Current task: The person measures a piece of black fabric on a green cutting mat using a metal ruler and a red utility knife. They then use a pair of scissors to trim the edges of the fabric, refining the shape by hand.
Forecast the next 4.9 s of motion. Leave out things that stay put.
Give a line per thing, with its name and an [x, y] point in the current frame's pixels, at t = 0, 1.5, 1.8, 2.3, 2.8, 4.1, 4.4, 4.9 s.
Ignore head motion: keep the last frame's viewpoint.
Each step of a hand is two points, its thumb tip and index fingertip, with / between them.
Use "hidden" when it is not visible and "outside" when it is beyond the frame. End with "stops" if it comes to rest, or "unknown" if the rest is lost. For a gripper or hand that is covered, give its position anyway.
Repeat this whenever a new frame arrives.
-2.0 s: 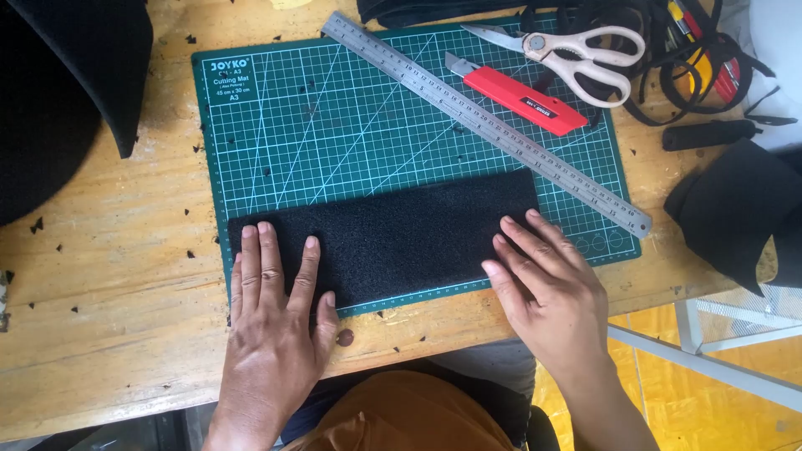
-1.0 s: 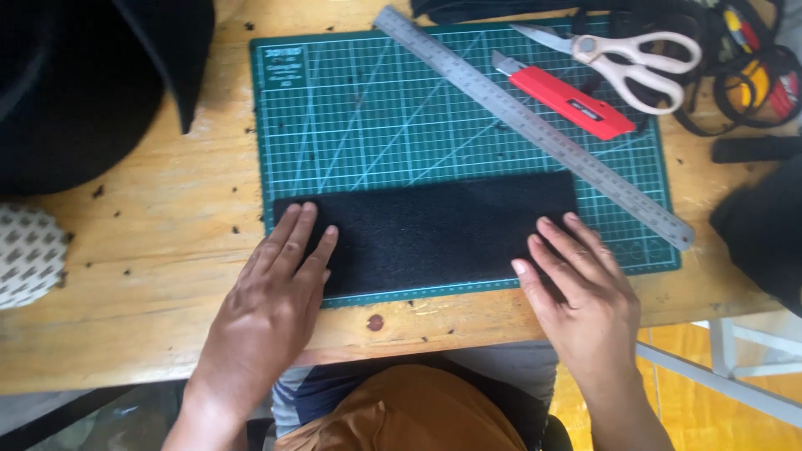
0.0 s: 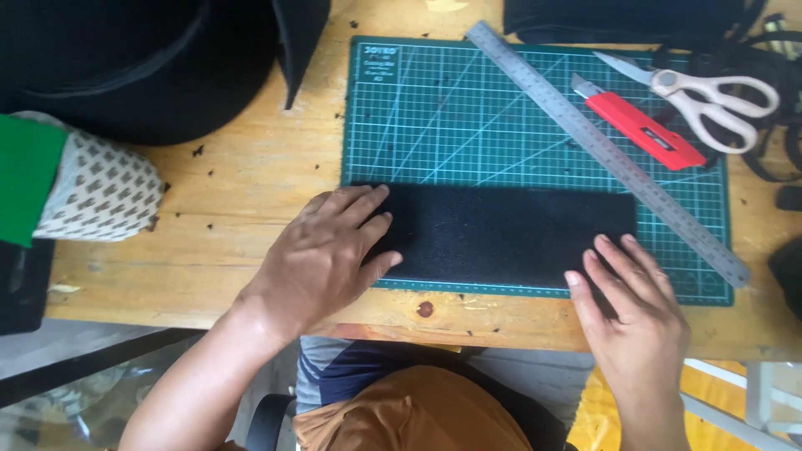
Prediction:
left hand: [398, 259]/[391, 218] [452, 268]/[437, 196] [450, 272]/[437, 197] [451, 269]/[435, 198] [454, 260]/[420, 184] [520, 245]/[538, 224] [521, 244]/[545, 222] [520, 251]/[547, 215]
right hand: [571, 274]/[584, 257] [557, 257]/[571, 245] [435, 301]/[447, 231] [503, 284]/[528, 223] [511, 281]/[533, 223] [601, 251]/[599, 222] [657, 236]/[686, 214] [659, 230]/[685, 228]

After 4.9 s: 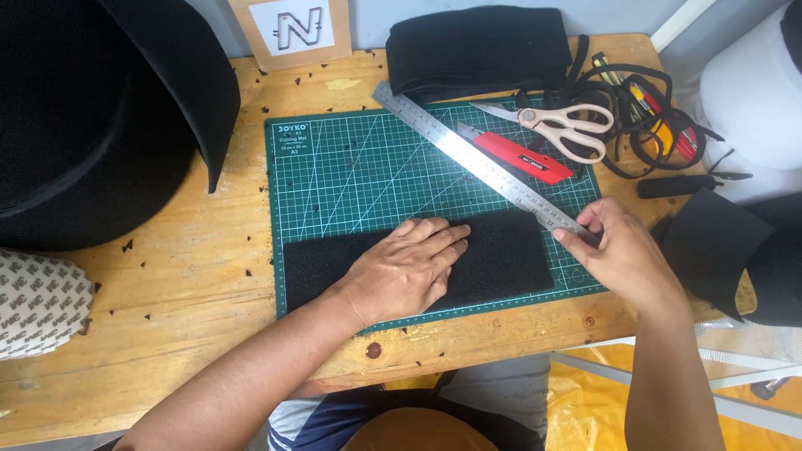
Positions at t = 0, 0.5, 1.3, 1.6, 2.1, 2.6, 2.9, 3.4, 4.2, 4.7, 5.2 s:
metal ruler: [499, 175] [503, 177] [573, 210] [532, 272] [541, 283] [542, 276] [490, 274] [483, 272] [477, 279] stops
left hand: [450, 277]/[466, 241] [449, 275]/[465, 242] [448, 275]/[466, 243] [451, 276]/[469, 242] [449, 276]/[468, 242] [448, 279]/[468, 244] [450, 275]/[469, 243] [449, 275]/[464, 245] [448, 277]/[471, 237] [448, 272]/[467, 239] [468, 286]/[469, 237]
right hand: [559, 235]/[580, 229] [578, 236]/[579, 220] [648, 322]/[650, 276] [593, 374]/[584, 334] [591, 398]/[589, 347] [578, 399]/[580, 352] [524, 402]/[529, 348] [512, 388]/[514, 338] [483, 396]/[501, 340] [474, 404]/[493, 342] [474, 403]/[493, 340]

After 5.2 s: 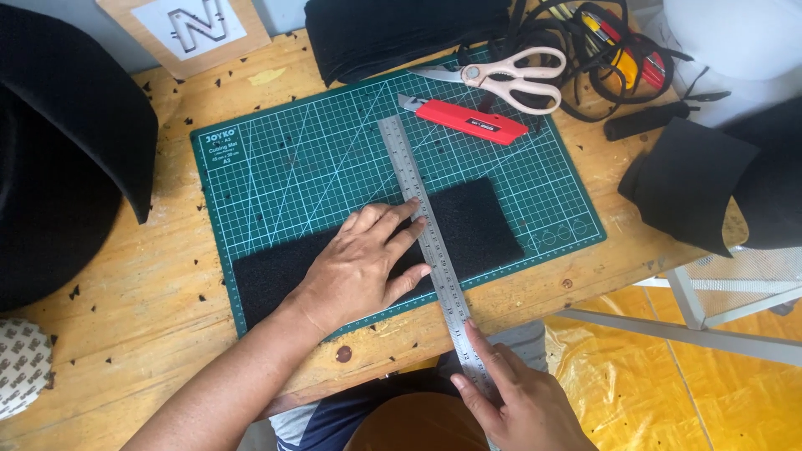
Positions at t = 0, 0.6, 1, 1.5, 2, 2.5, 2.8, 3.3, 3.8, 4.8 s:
left hand: [428, 272]/[423, 220] [443, 275]/[422, 226] [445, 275]/[423, 212] [446, 276]/[425, 209] [446, 277]/[426, 209] [446, 277]/[426, 208] [447, 278]/[427, 207] [449, 278]/[427, 209] [449, 279]/[430, 204] [454, 296]/[420, 199]

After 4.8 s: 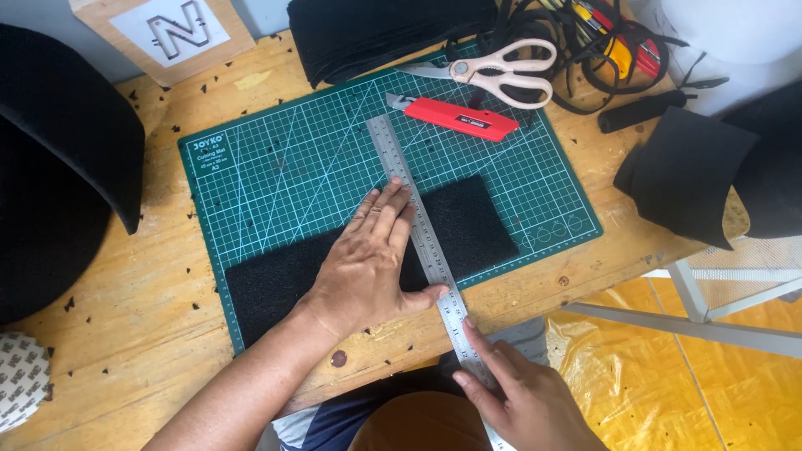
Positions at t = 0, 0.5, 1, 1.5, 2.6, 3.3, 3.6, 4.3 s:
red utility knife: [456, 118] [456, 118] [456, 116] [477, 135] [453, 241] [446, 239] stops
right hand: [460, 386]/[465, 327] [481, 192]/[490, 153] [452, 133]/[452, 94] [486, 153]/[487, 144] [446, 276]/[461, 219] [441, 271]/[445, 216] [439, 273]/[443, 215] [438, 278]/[442, 220]

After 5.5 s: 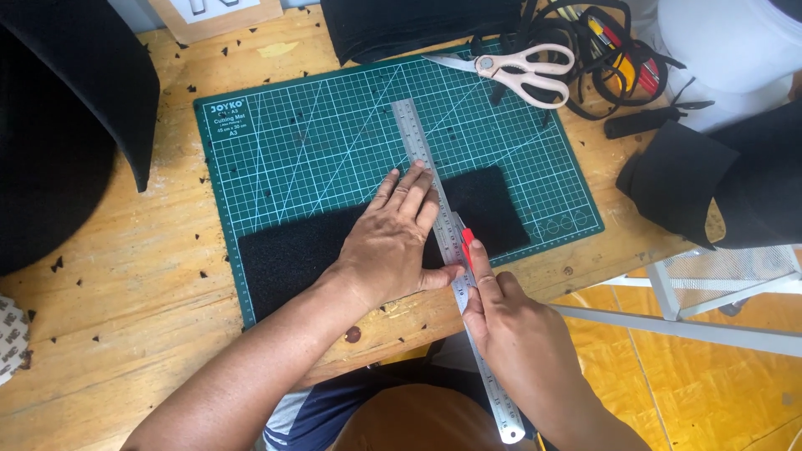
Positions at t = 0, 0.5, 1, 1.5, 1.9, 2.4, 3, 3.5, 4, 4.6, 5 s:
long black fabric strip: [381, 241] [381, 241] [381, 241] [381, 241] [381, 241] [381, 241] [381, 241] [381, 241] [381, 241] [315, 284] [332, 301]
small black fabric offcut: hidden [491, 216] [491, 216] [491, 216] [491, 216] [491, 216] [494, 216] [509, 211] [520, 194] [606, 109] [606, 109]
metal ruler: [451, 253] [450, 252] [450, 251] [449, 253] [453, 255] [452, 258] [454, 260] [454, 260] [454, 260] [454, 260] [476, 252]
red utility knife: [477, 262] [485, 289] [492, 309] [496, 322] [544, 309] [601, 173] [615, 194] stops
left hand: [468, 278]/[438, 185] [465, 277]/[438, 184] [463, 275]/[435, 186] [464, 276]/[435, 186] [464, 274]/[439, 180] [459, 277]/[435, 195] [447, 264]/[433, 207] [396, 264]/[380, 204] [372, 253]/[361, 206] [373, 248]/[362, 204] [369, 229]/[361, 217]
right hand: [468, 300]/[474, 244] [478, 338]/[485, 277] [484, 360]/[494, 301] [486, 373]/[498, 315] [542, 352]/[551, 285] [597, 205]/[607, 168] [484, 248]/[504, 191] [511, 240]/[524, 178] [521, 214]/[525, 165] [464, 181]/[478, 137] [444, 209]/[432, 180]

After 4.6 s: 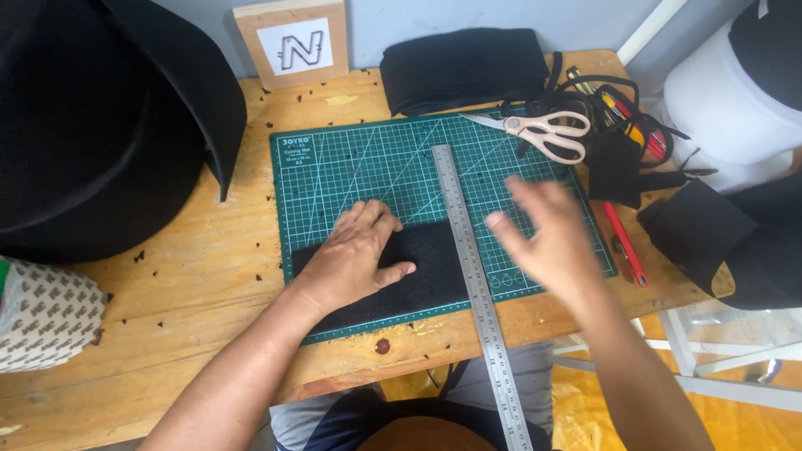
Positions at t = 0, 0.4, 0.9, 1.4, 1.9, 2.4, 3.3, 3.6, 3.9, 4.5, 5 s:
long black fabric strip: [378, 276] [388, 285] [374, 241] [336, 212] [312, 216] [309, 218] [300, 220] [289, 215] stops
metal ruler: [475, 287] [497, 284] [515, 265] stops
scissors with pale pink handles: [535, 132] [535, 132] [535, 132] [535, 132] [532, 131] [533, 128] [465, 130] [456, 141] [445, 146] [427, 159] [454, 135]
left hand: [406, 271]/[398, 233] [403, 254]/[398, 243] [370, 206]/[367, 197] [388, 156]/[388, 141] [369, 163]/[370, 154] [371, 164]/[372, 157] [372, 171]/[371, 162] [356, 161]/[353, 152] stops
right hand: [490, 220]/[504, 183] [470, 244]/[460, 218] [452, 216]/[463, 154] [408, 181]/[406, 170] [531, 149]/[538, 112] [529, 141]/[538, 105] [479, 133]/[446, 129] [457, 166]/[431, 150] [461, 154]/[433, 147] [439, 196]/[423, 148] [454, 177]/[429, 139]

